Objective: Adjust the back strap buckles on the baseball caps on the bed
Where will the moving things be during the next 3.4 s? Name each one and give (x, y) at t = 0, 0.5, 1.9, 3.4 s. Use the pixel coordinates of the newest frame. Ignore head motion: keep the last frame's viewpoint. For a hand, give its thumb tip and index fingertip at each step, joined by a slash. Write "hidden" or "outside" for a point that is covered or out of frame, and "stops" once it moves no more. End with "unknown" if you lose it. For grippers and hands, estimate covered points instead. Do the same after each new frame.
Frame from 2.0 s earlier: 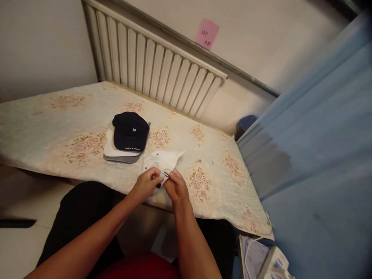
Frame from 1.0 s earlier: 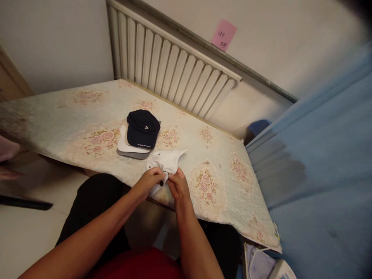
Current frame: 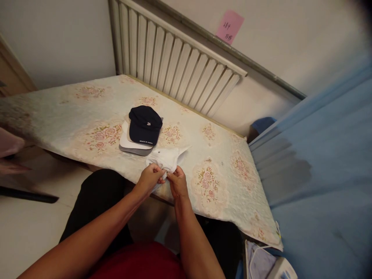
white baseball cap with dark logo: (166, 160) (164, 159) (179, 158) (186, 178)
left hand: (167, 170)/(161, 173) (163, 171)/(159, 175) (164, 171)/(171, 169) (182, 165)/(185, 167)
right hand: (167, 173)/(170, 167) (167, 171)/(170, 165) (199, 154)/(203, 153) (200, 181)/(197, 180)

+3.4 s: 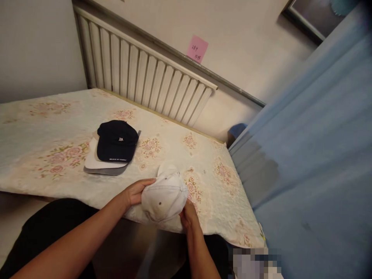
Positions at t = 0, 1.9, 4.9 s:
white baseball cap with dark logo: (164, 195) (153, 193) (167, 206)
left hand: (158, 182)/(163, 184) (167, 171)/(170, 174) (163, 180)/(171, 183)
right hand: (180, 197)/(177, 196) (176, 178)/(174, 181) (190, 219)/(178, 210)

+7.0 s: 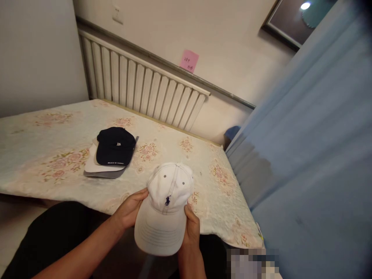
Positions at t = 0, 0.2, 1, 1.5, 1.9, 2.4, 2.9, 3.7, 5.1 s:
white baseball cap with dark logo: (166, 205) (165, 209) (160, 207) (166, 209) (167, 208) (166, 221) (160, 232) (160, 242) (160, 247)
left hand: (153, 194)/(160, 186) (153, 193)/(161, 185) (154, 190)/(166, 193) (152, 185)/(163, 184) (152, 182)/(159, 179) (158, 188)/(164, 188) (160, 197)/(158, 201) (167, 199)/(162, 207) (171, 209)/(159, 220)
right hand: (184, 205)/(182, 193) (188, 201)/(180, 194) (181, 206)/(173, 201) (182, 223)/(177, 208) (176, 230)/(175, 210) (194, 199)/(183, 196) (190, 192)/(182, 199) (178, 202)/(178, 204) (174, 210)/(173, 205)

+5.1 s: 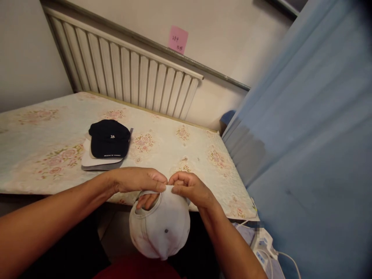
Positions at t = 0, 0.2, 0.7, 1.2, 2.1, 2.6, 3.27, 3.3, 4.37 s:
white baseball cap with dark logo: (160, 222) (157, 221) (150, 218) (148, 213) (171, 186) (166, 190) (163, 206) (163, 206) (172, 193)
left hand: (168, 190)/(157, 200) (163, 184)/(152, 193) (159, 172)/(148, 182) (157, 166)/(149, 172) (152, 175)/(156, 174) (156, 180)/(162, 176) (157, 190)/(163, 185) (157, 190)/(163, 186) (166, 178)/(171, 179)
right hand: (171, 191)/(170, 187) (176, 193)/(176, 190) (179, 214)/(178, 207) (180, 222)/(174, 214) (190, 203)/(188, 197) (183, 210)/(178, 198) (187, 193)/(185, 188) (188, 193)/(186, 188) (188, 214)/(183, 198)

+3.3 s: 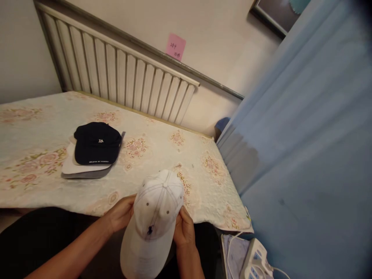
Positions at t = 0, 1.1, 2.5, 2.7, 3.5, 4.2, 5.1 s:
white baseball cap with dark logo: (153, 221) (163, 206) hidden (199, 163) (197, 163) (203, 151) (198, 163)
left hand: (146, 202)/(153, 197) (157, 188)/(163, 188) (149, 192)/(149, 186) stops
right hand: (180, 205)/(179, 199) (179, 230)/(176, 212) unknown

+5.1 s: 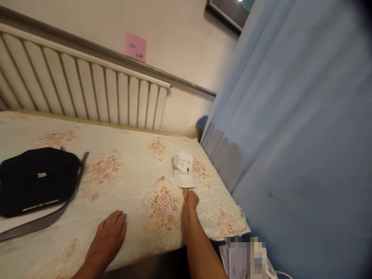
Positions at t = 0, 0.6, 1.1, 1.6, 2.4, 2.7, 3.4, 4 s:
dark navy baseball cap: (38, 180) (38, 180) (49, 181) (59, 177) (119, 196) (116, 208) stops
left hand: (125, 224)/(127, 215) (105, 227)/(110, 224) (11, 209)/outside (39, 190)/(27, 186) (87, 213)/(100, 189) (89, 204)/(101, 196) (89, 203)/(105, 194) (88, 201)/(106, 198)
right hand: (190, 187)/(189, 188) (160, 221)/(158, 217) (158, 223)/(155, 221) (158, 223)/(155, 221) (158, 223)/(154, 222) stops

